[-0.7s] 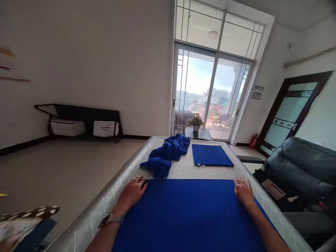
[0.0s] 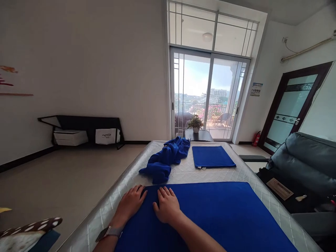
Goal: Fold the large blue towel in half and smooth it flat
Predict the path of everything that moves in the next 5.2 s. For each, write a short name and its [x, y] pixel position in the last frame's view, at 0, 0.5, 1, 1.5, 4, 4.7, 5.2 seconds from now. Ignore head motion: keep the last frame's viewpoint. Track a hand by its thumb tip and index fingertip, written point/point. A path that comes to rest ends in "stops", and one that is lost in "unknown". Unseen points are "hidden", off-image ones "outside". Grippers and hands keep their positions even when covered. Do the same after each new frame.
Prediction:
right hand: [152, 203]/[157, 189] [172, 199]/[175, 187] [231, 189]/[233, 181] [239, 188]/[241, 181] [223, 189]/[225, 183] [148, 237]/[160, 212] [236, 218]/[240, 204]

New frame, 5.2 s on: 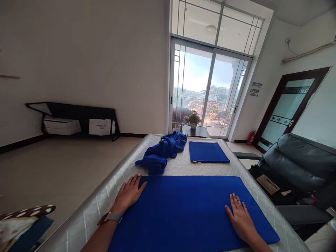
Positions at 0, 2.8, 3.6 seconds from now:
right hand: [226, 208]/[231, 197] [224, 182]/[220, 174] [154, 192]/[157, 180]

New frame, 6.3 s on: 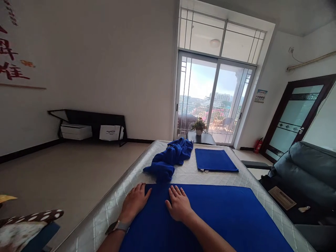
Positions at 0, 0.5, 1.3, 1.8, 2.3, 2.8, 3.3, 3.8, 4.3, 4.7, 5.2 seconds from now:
right hand: [165, 200]/[168, 188] [203, 195]/[204, 185] [240, 193]/[243, 187] [241, 193]/[243, 187] [191, 197]/[190, 188] [176, 198]/[179, 186] [221, 195]/[221, 186] [241, 193]/[243, 187] [241, 194]/[243, 187] [225, 192]/[223, 183] [181, 198]/[184, 186]

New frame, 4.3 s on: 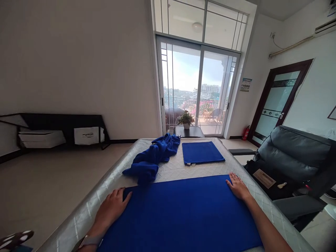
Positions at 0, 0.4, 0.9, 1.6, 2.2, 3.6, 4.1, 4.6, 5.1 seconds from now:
right hand: [227, 181]/[230, 174] [211, 183]/[209, 174] [165, 196]/[168, 184] [225, 183]/[226, 175] [230, 182]/[232, 175] [187, 192]/[188, 181] [226, 182]/[227, 176] [228, 182]/[231, 175] [210, 183]/[208, 176]

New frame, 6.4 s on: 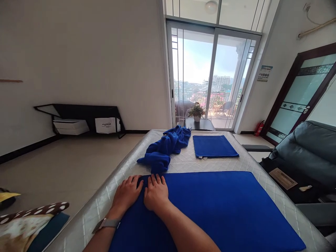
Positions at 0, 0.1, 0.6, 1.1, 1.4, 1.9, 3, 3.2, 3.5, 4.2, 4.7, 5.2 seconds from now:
right hand: [144, 188]/[148, 177] [146, 187]/[150, 176] [152, 187]/[157, 176] [174, 182]/[177, 172] [185, 180]/[189, 170] [205, 178]/[208, 169] [244, 176]/[247, 170] [245, 177]/[244, 170] [199, 188]/[199, 178] [177, 188]/[182, 176] [228, 179]/[229, 171] [241, 177]/[243, 171]

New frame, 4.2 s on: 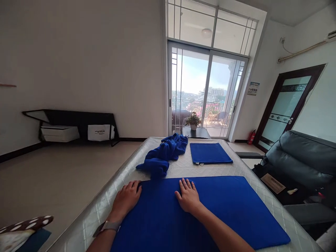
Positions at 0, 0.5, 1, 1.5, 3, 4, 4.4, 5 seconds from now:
right hand: [176, 191]/[180, 180] [223, 182]/[224, 176] [234, 181]/[236, 175] [235, 181]/[237, 175] [125, 236]/[139, 208] [224, 213]/[227, 198] [254, 212]/[255, 200] [208, 211]/[208, 198]

